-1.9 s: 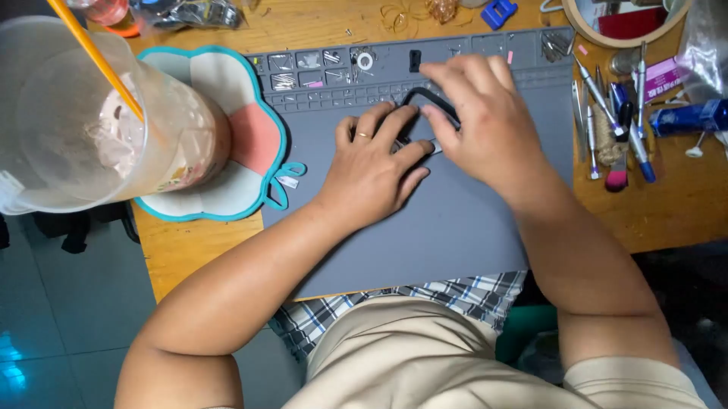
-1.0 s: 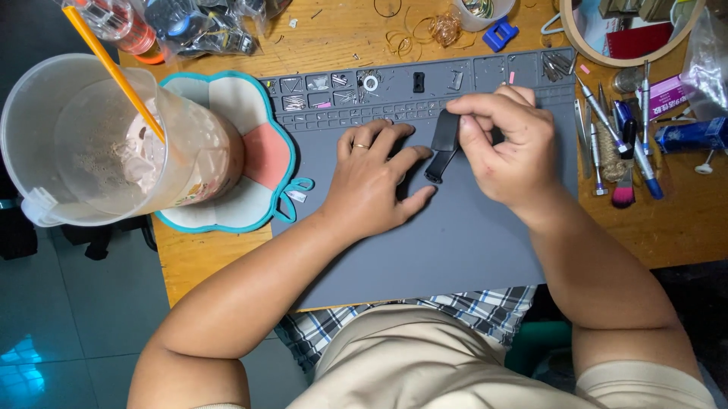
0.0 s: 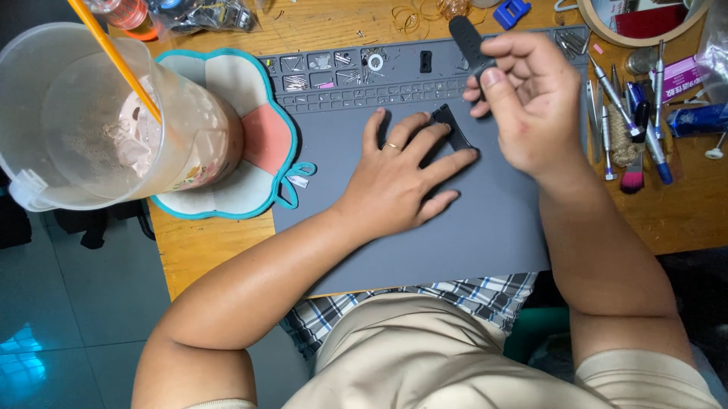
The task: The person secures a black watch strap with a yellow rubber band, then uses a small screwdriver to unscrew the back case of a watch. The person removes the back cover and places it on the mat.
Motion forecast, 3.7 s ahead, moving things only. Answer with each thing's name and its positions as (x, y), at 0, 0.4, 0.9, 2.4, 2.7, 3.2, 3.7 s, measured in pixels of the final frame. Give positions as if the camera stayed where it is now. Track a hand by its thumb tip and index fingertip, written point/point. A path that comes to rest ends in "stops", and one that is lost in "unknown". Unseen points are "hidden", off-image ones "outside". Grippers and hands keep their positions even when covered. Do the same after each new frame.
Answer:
long black watch strap with holes: (472, 51) (444, 75) (432, 93) (405, 124) (408, 119) (405, 117) (398, 117)
short black watch strap: (454, 128) (456, 133) (463, 124) (411, 108) hidden hidden hidden
left hand: (457, 192)/(471, 155) (450, 204)/(460, 167) (449, 190)/(446, 157) (405, 128)/(415, 91) (404, 131)/(414, 98) (410, 127)/(411, 97) (403, 123)/(405, 93)
right hand: (486, 69)/(484, 48) (461, 96)/(448, 83) (449, 122)/(434, 111) (439, 124)/(428, 113) (439, 122)/(436, 112) (435, 125)/(431, 106) (430, 132)/(425, 101)

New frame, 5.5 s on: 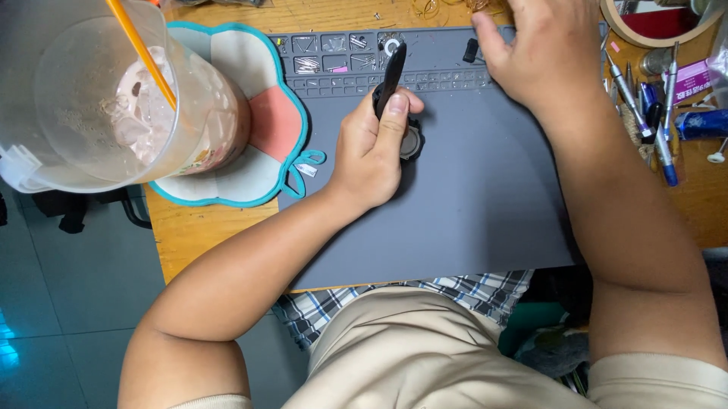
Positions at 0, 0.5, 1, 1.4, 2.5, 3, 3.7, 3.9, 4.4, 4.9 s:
long black watch strap with holes: (391, 82) (389, 80) (386, 79) (385, 98) (442, 134) (450, 143) (436, 117) (422, 101) (438, 115) (433, 98)
short black watch strap: (380, 100) (378, 99) (376, 99) (389, 110) (424, 139) (431, 147) (419, 123) (407, 107) (424, 121) (417, 107)
yellow rubber band: hidden hidden hidden (439, 117) (491, 114) (450, 152) (428, 150) (439, 132) (436, 136) (451, 121)
left hand: (397, 99)/(418, 111) (395, 99)/(416, 109) (395, 98)/(416, 107) (420, 110)/(424, 128) (432, 150)/(433, 136) (429, 158)/(417, 152) (428, 134)/(438, 107) (423, 115)/(442, 118) (438, 134)/(446, 113) (430, 122)/(455, 128)

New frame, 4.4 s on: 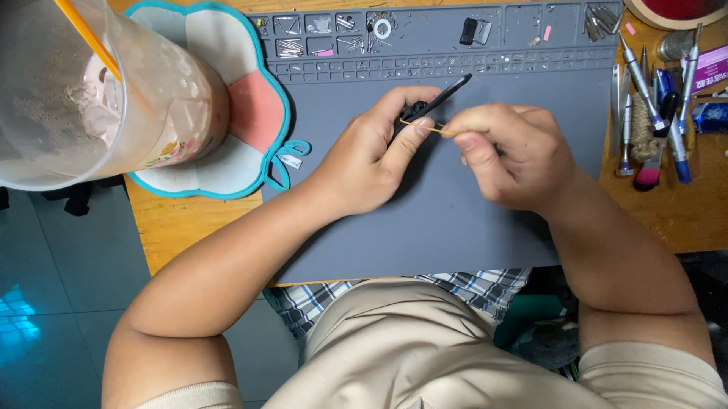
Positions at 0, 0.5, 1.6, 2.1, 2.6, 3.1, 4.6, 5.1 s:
long black watch strap with holes: (430, 105) (424, 86) (461, 197) (451, 180) (431, 139) (418, 119) (418, 131) (448, 208)
short black watch strap: (414, 111) (407, 96) hidden hidden hidden (397, 121) hidden (429, 199)
yellow rubber band: (428, 127) (443, 111) (460, 172) (445, 177) (411, 172) (435, 142) (420, 148) (447, 183)
left hand: (428, 126)/(439, 102) (420, 113)/(448, 120) (446, 206)/(418, 201) (404, 191)/(403, 183) (408, 156)/(381, 160) (410, 139)/(398, 168) (413, 156)/(406, 177) (436, 208)/(415, 209)
right hand: (463, 134)/(452, 130) (484, 111)/(474, 126) (483, 105)/(491, 136) (469, 159)/(438, 166) (455, 196)/(408, 205) (476, 147)/(506, 167) (448, 146)/(442, 168) (462, 142)/(464, 169)

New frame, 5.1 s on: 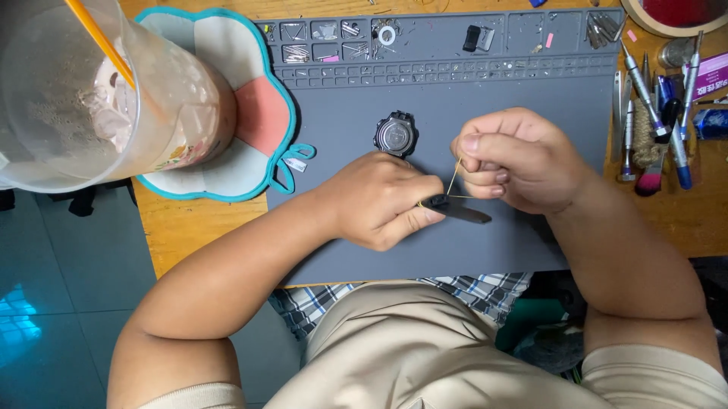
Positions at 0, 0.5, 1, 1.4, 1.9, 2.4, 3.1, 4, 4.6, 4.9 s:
long black watch strap with holes: (453, 210) (453, 186) (431, 127) (424, 119) (455, 197) (430, 176) (423, 114) (456, 193) (396, 89) (404, 83)
short black watch strap: (435, 201) (424, 174) (413, 146) (405, 125) hidden hidden hidden hidden (383, 108) (390, 103)
yellow rubber band: (452, 185) (453, 179) (425, 145) (432, 142) (452, 178) (418, 175) (408, 166) (430, 189) (397, 113) (400, 109)
left hand: (441, 209)/(420, 210) (431, 187)/(412, 180) (411, 144)/(389, 148) (422, 142)/(395, 165) (443, 204)/(418, 195) (409, 180)/(397, 172) (417, 132)/(407, 161) (440, 199)/(441, 173) (402, 118)/(395, 157) (406, 115)/(428, 134)
right hand: (467, 145)/(468, 172) (465, 212)/(424, 174) (446, 194)/(419, 166) (464, 134)/(462, 117) (475, 149)/(479, 128) (454, 225)/(430, 212) (438, 233)/(432, 230) (518, 174)/(480, 135) (450, 141)/(456, 88) (447, 133)/(450, 77)

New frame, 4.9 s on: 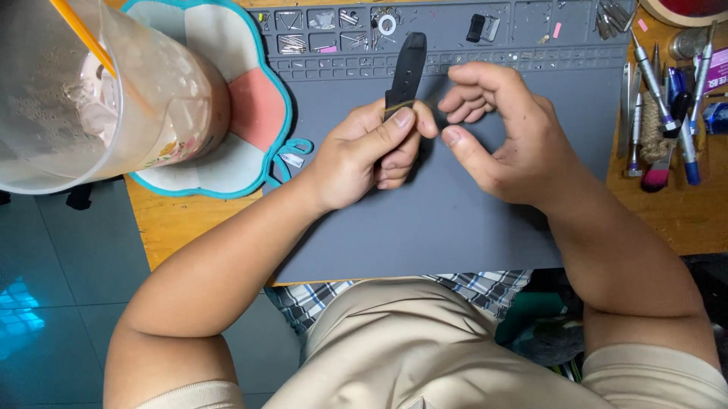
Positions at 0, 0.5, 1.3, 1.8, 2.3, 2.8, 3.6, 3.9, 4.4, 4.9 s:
long black watch strap with holes: (405, 80) (435, 113) (458, 195) (459, 186) (447, 127) (413, 87) (370, 98) (382, 102) (386, 96) (422, 108)
yellow rubber band: hidden hidden hidden hidden (457, 33) (437, 128) (465, 110) (467, 125) (467, 113) (507, 95)
left hand: (407, 114)/(430, 133) (429, 146)/(439, 169) (443, 214)/(451, 241) (447, 203)/(439, 233) (436, 150)/(443, 185) (417, 111)/(426, 149) (377, 102)/(409, 118) (375, 93)/(412, 105) (374, 82)/(432, 77) (356, 70)/(430, 80)
right hand: (450, 131)/(454, 72) (462, 127)/(462, 59) unknown

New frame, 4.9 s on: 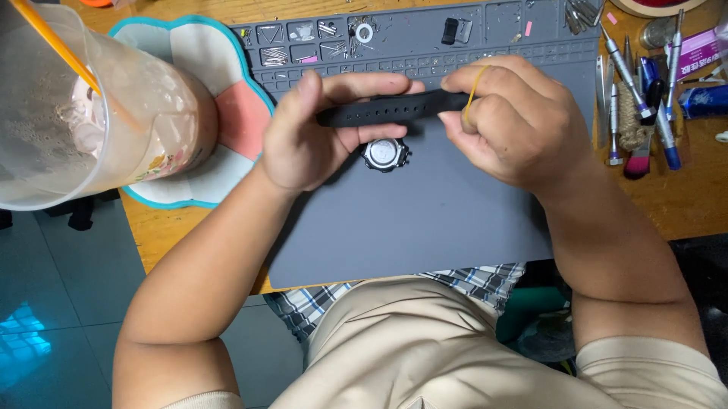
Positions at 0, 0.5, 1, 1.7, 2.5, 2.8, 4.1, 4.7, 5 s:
long black watch strap with holes: (392, 110) (398, 149) (419, 112) (417, 103) (414, 91) (412, 95) (421, 113) (423, 135) (428, 148)
yellow rubber band: (472, 93) (409, 150) (425, 106) (418, 127) (426, 113) (412, 109) (418, 122) (418, 137) (422, 144)
left hand: (323, 78)/(399, 84) (387, 158)/(377, 164) (389, 140)/(389, 130) (401, 111)/(423, 90) (401, 95)/(405, 117) (398, 99)/(409, 93) (411, 122)/(402, 134) (411, 140)/(418, 156) (414, 155)/(396, 157)
right hand: (444, 104)/(480, 124) (414, 148)/(425, 163) (420, 150)/(426, 139) (413, 169)/(447, 158) (477, 151)/(465, 179) (434, 120)/(426, 122) (433, 147)/(426, 144) (435, 125)/(445, 148) (439, 127)/(432, 141)

